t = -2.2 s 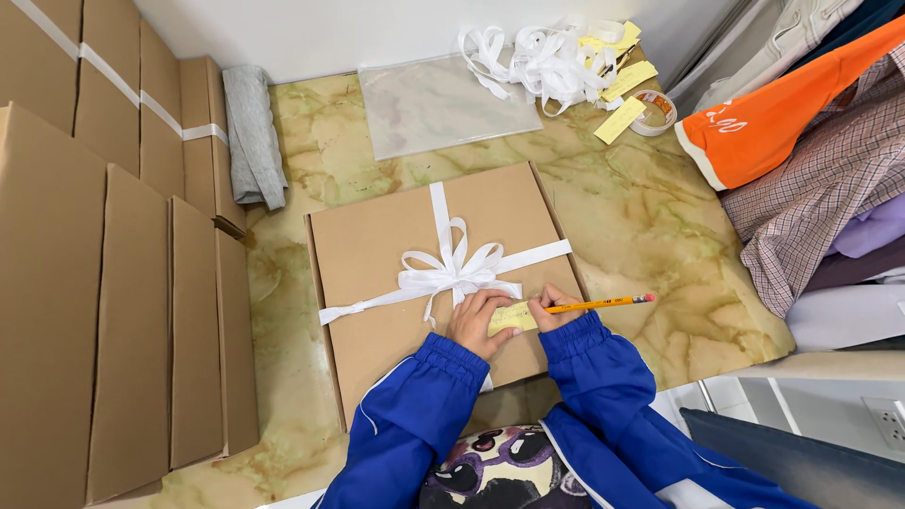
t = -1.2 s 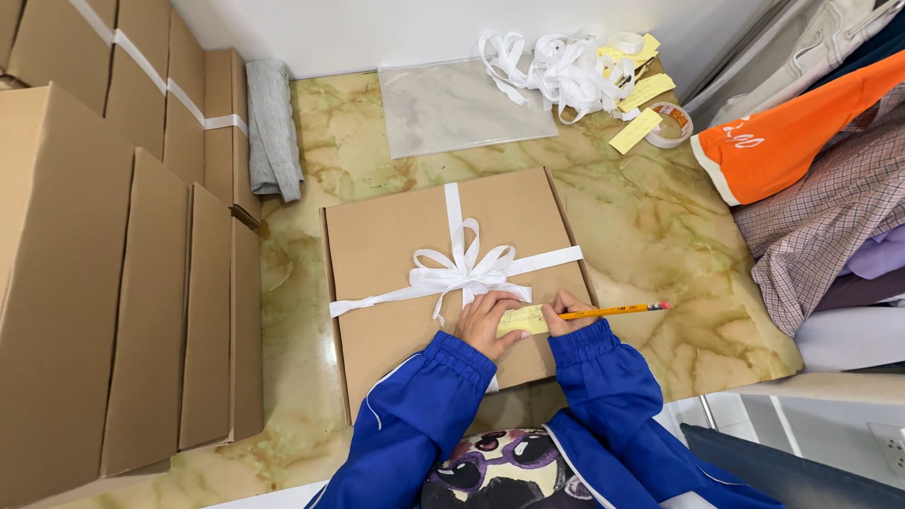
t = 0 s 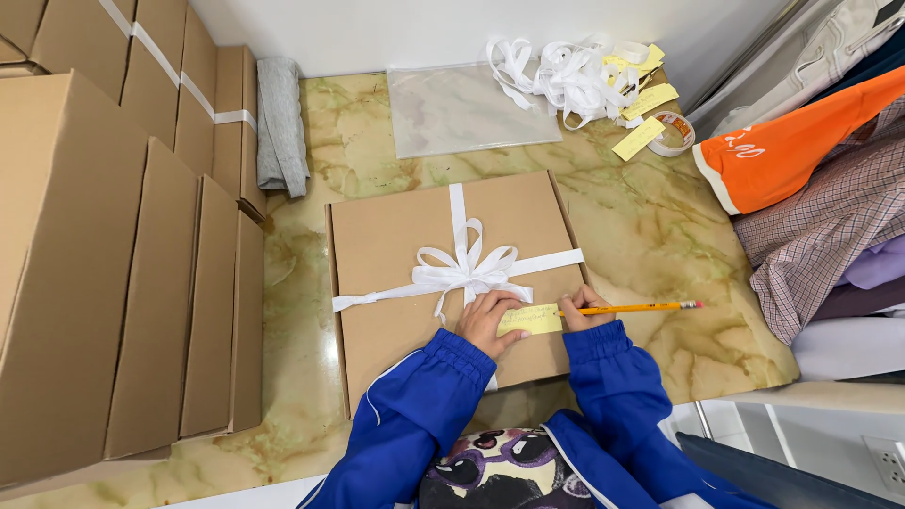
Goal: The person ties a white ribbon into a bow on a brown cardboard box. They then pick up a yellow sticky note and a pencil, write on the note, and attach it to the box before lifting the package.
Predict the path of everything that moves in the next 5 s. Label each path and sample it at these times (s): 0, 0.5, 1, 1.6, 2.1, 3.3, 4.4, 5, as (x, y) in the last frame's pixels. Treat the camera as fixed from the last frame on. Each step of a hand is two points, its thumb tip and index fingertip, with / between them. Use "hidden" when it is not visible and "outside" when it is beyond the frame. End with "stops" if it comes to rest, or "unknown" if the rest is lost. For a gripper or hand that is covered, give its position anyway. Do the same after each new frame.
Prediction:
yellow sticky note: (530, 321) (529, 319) (532, 319) (531, 319) (531, 319) (528, 322) (516, 299) (545, 231)
yellow-orange pencil with eraser: (636, 307) (627, 314) (633, 310) (631, 314) (634, 314) (660, 272) (635, 156) (635, 156)
left hand: (527, 336)/(520, 310) (527, 335)/(520, 309) (527, 336)/(520, 310) (527, 335)/(520, 309) (526, 336)/(520, 308) (522, 337)/(503, 309) (499, 288)/(495, 285) (523, 272)/(519, 258)
right hand: (569, 297)/(579, 311) (561, 297)/(570, 314) (564, 298)/(572, 313) (567, 297)/(573, 313) (570, 297)/(576, 312) (625, 262)/(615, 269) (562, 262)/(559, 250) (578, 235)/(582, 228)

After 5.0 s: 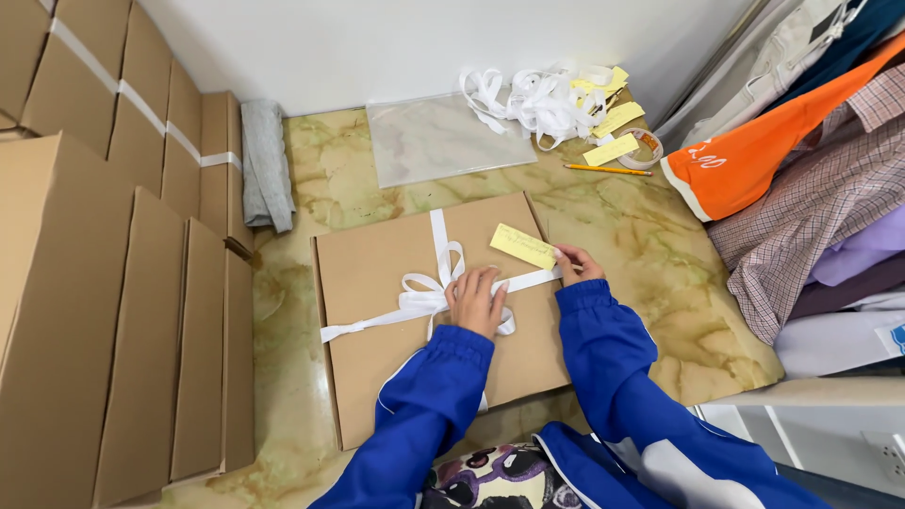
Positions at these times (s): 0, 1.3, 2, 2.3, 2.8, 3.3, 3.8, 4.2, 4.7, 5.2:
brown cardboard box with white ribbon bow: (448, 308) (448, 308) (448, 308) (448, 308) (448, 308) (446, 305) (453, 300) (461, 295) (469, 295) (500, 231)
yellow sticky note: (523, 246) (513, 269) (514, 267) (514, 268) (514, 268) (514, 267) (520, 263) (529, 258) (538, 258) (585, 198)
left hand: (504, 287)/(499, 274) (481, 285)/(466, 276) (492, 293)/(467, 276) (492, 293)/(468, 275) (494, 291)/(468, 276) (367, 321)/(323, 312) (343, 323)/(314, 316) (357, 312)/(323, 324) (340, 310)/(332, 318) (362, 237)/(340, 233)
right hand: (556, 248)/(559, 241) (545, 255)/(550, 249) (543, 252)/(548, 247) (544, 253)/(548, 247) (554, 247)/(563, 235) (561, 278)/(563, 281) (569, 276)/(569, 290) (568, 279)/(576, 288) (571, 301)/(559, 305) (619, 258)/(598, 256)

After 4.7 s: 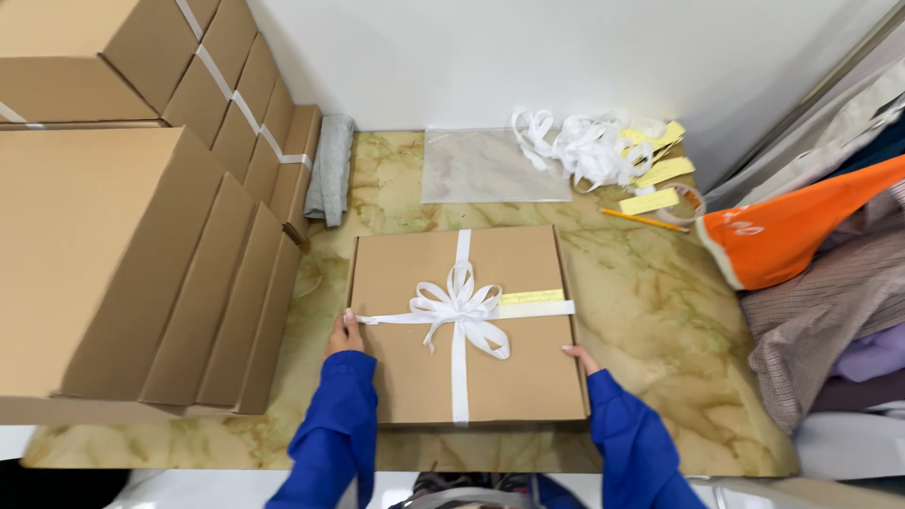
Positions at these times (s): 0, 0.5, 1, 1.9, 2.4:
brown cardboard box with white ribbon bow: (462, 318) (495, 264) (405, 94) outside outside
yellow sticky note: (532, 297) (578, 250) (518, 77) outside outside
left hand: (350, 308)/(346, 314) (376, 249)/(363, 242) (199, 155)/(147, 111) outside outside
right hand: (559, 345)/(553, 347) (613, 313)/(597, 307) (550, 150)/(540, 156) outside outside

